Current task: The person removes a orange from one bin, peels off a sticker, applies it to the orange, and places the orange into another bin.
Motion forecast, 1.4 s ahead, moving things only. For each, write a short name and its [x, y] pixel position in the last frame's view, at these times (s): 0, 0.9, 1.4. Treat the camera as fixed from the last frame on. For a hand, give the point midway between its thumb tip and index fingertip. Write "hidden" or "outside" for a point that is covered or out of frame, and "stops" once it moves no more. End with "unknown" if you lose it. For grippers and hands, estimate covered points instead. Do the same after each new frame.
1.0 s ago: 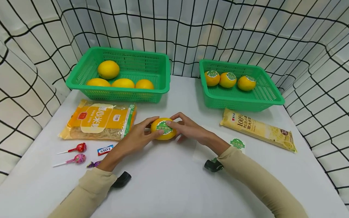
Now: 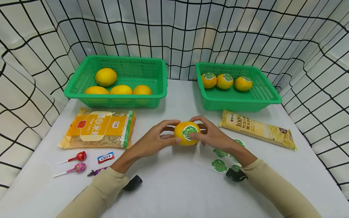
orange with green sticker: [187, 133] [221, 83] [214, 93]
left hand: [174, 128] [195, 90] [195, 91]
right hand: [183, 127] [214, 80] [206, 92]

